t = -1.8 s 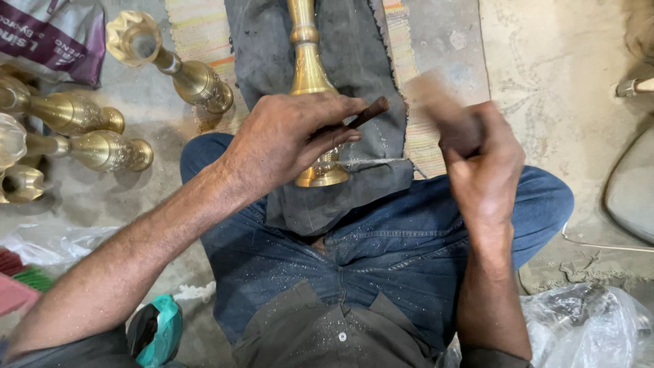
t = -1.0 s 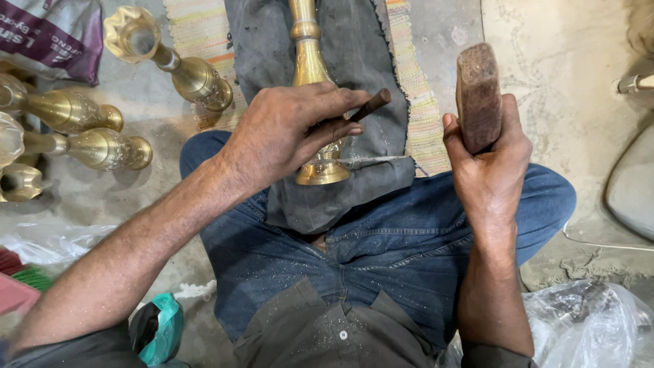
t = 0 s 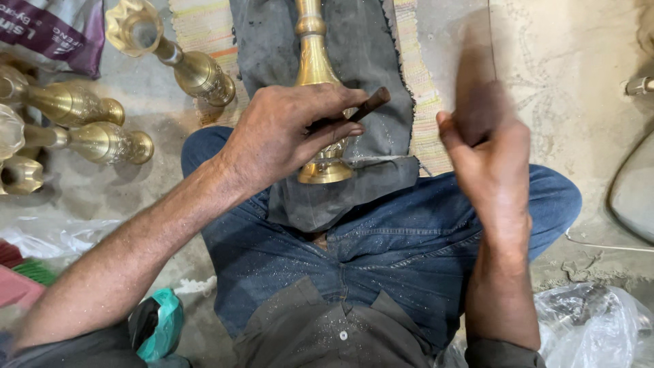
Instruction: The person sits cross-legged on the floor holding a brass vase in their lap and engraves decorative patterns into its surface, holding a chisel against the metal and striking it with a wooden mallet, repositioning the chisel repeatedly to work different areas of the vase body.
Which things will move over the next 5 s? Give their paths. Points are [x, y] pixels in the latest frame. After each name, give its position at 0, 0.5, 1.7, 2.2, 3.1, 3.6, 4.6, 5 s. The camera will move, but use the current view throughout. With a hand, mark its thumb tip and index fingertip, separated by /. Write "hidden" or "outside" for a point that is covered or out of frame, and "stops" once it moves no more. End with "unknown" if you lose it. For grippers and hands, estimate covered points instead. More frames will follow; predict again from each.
wooden mallet stick: [479, 92] [478, 93] [452, 101] [496, 77] [438, 104] [460, 92] [474, 75] [436, 102]
right hand: [438, 115]/[464, 115] [453, 107]/[482, 116] [458, 115]/[478, 99] [450, 103]/[485, 101] [455, 110]/[469, 101] [457, 110]/[479, 99] [451, 112]/[483, 109] [451, 118]/[464, 103]

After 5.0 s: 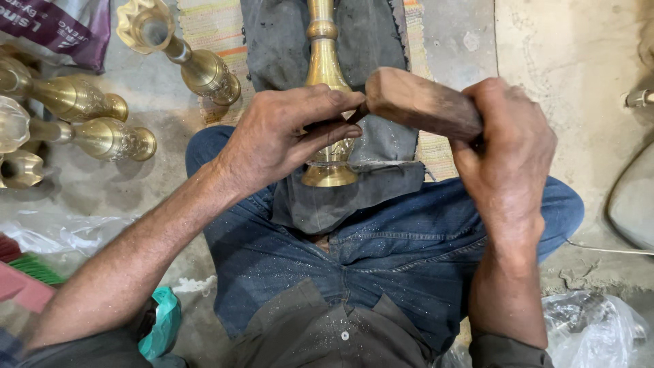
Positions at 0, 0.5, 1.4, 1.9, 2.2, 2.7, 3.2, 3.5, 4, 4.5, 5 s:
dark metal chisel: [356, 116] [355, 120] [353, 118] [351, 115] [350, 115] [348, 110] [343, 103] [337, 106] [331, 105] [326, 100] [321, 101]
wooden mallet stick: [441, 109] [466, 99] [465, 95] [482, 77] [435, 100] [440, 87] [452, 54] [433, 72] [438, 58] [429, 34] [427, 4]
left hand: [352, 137]/[361, 102] [350, 144]/[359, 110] [350, 142]/[357, 108] [344, 135]/[352, 97] [345, 137]/[350, 102] [344, 131]/[349, 96] [340, 129]/[344, 86] [335, 123]/[337, 90] [334, 123]/[332, 93] [333, 123]/[329, 89] [331, 121]/[325, 88]
right hand: [455, 125]/[470, 111] [445, 110]/[470, 110] [456, 116]/[480, 106] [446, 95]/[483, 94] [451, 113]/[469, 97] [461, 100]/[472, 77] [450, 89]/[475, 62] [451, 80]/[472, 66] [473, 60]/[473, 43] [460, 47]/[464, 21] [440, 44]/[455, 6]

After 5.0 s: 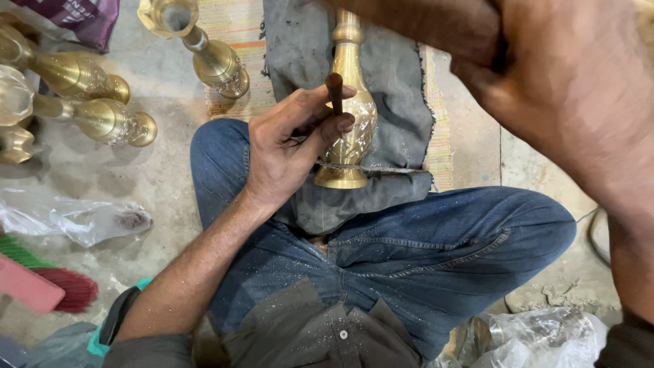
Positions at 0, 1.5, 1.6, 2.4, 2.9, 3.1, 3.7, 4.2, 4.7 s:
dark metal chisel: [337, 103] [325, 109] [326, 111] [321, 113] [296, 45] [320, 38] [322, 115] [299, 89] [324, 118]
wooden mallet stick: [455, 20] hidden [411, 58] [397, 41] [387, 98] [398, 118] [396, 88] [375, 90] [436, 94]
engraved brass vase: [347, 80] [347, 80] [347, 80] [347, 80] [346, 87] [350, 87] [339, 78] [340, 80] [362, 79]
left hand: [345, 124]/[343, 91] [342, 126]/[331, 105] [341, 125]/[328, 106] [339, 131]/[322, 123] [302, 47]/[295, 28] [328, 51]/[320, 33] [341, 115]/[327, 92] [315, 91]/[304, 68] [343, 127]/[328, 123]

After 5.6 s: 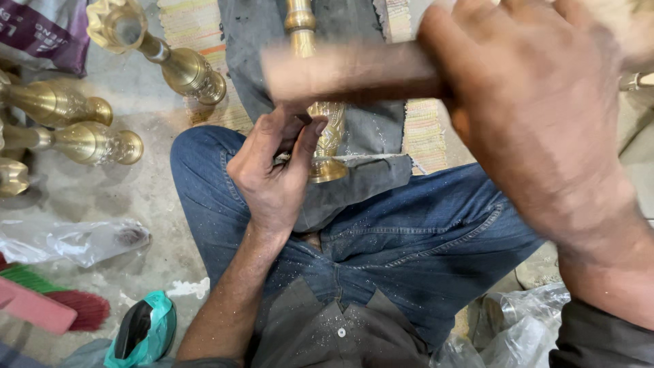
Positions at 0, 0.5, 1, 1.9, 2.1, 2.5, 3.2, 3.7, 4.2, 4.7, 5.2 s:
dark metal chisel: [304, 118] hidden hidden hidden hidden [305, 123] hidden hidden [311, 127] [333, 121] [333, 122]
wooden mallet stick: [409, 72] [414, 72] [410, 76] [413, 76] [407, 76] [405, 73] [406, 82] [390, 78] [423, 66] [436, 76] [428, 89]
left hand: [318, 124]/[301, 114] [319, 123]/[302, 119] [321, 125]/[303, 115] [320, 125]/[304, 116] [318, 128]/[300, 109] [318, 126]/[304, 119] [316, 126]/[300, 112] [315, 129]/[301, 119] [322, 132]/[305, 103] [338, 138]/[330, 113] [342, 134]/[330, 114]
right hand: [465, 78]/[464, 61] [463, 89]/[467, 66] [458, 78]/[461, 62] [463, 73]/[456, 56] [462, 73]/[456, 60] [456, 82]/[453, 63] [447, 82]/[442, 64] [429, 85]/[435, 64] [443, 91]/[453, 62] [435, 96]/[452, 73] [448, 89]/[454, 71]

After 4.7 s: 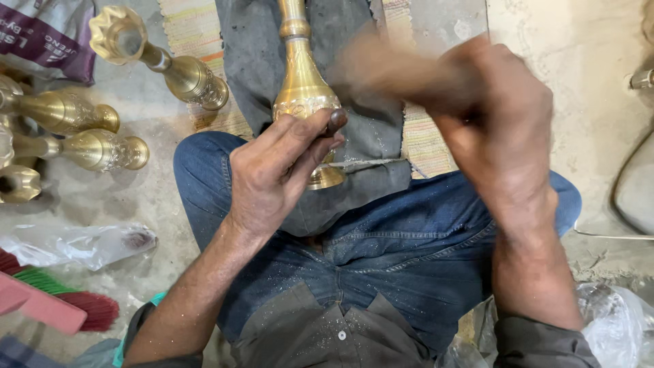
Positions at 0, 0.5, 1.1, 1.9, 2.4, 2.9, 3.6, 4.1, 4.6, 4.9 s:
dark metal chisel: [331, 127] [331, 127] [305, 131] [295, 169] [297, 173] hidden hidden hidden hidden hidden
wooden mallet stick: [434, 80] [426, 93] [422, 98] [355, 89] [354, 104] [356, 125] [359, 128] [358, 136] [374, 131] [375, 140]
left hand: [336, 143]/[327, 118] [340, 139]/[328, 120] [321, 144]/[309, 124] [320, 150]/[306, 143] [318, 156]/[301, 154] [324, 159]/[301, 151] [326, 160]/[302, 154] [321, 162]/[308, 152] [326, 164]/[310, 166] [328, 164]/[306, 163]
right hand: [434, 100]/[450, 76] [446, 93]/[451, 75] [441, 105]/[438, 80] [394, 68]/[393, 49] [386, 79]/[394, 55] [402, 92]/[397, 62] [402, 100]/[398, 74] [405, 109]/[398, 87] [414, 110]/[416, 88] [415, 117]/[416, 89]

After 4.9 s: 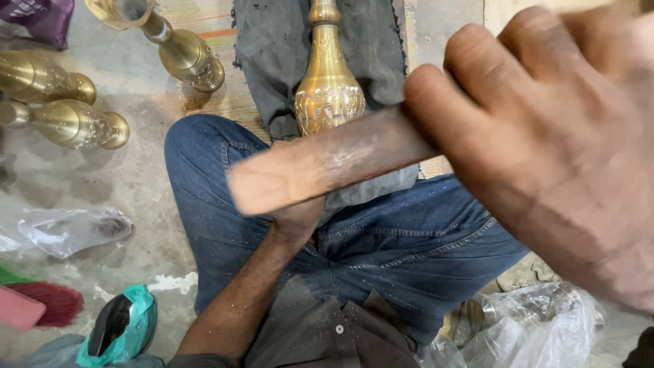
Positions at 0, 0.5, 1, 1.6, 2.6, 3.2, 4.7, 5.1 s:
dark metal chisel: hidden hidden hidden hidden [312, 148] [301, 123] [341, 70] [336, 79]
wooden mallet stick: [399, 136] [407, 135] [408, 146] [438, 100] [431, 94] [403, 81] [412, 5] [424, 20]
left hand: [333, 158]/[312, 155] [331, 161]/[316, 158] [314, 150]/[290, 131] [331, 151]/[318, 134] [337, 146]/[324, 130] [309, 124]/[297, 99] [344, 101]/[339, 62] [339, 99]/[334, 64]
right hand: [441, 117]/[448, 89] [457, 104]/[461, 85] [461, 105]/[468, 80] [480, 94]/[477, 79] [480, 104]/[484, 88] [400, 96]/[416, 67] [425, 16]/outside [426, 28]/outside

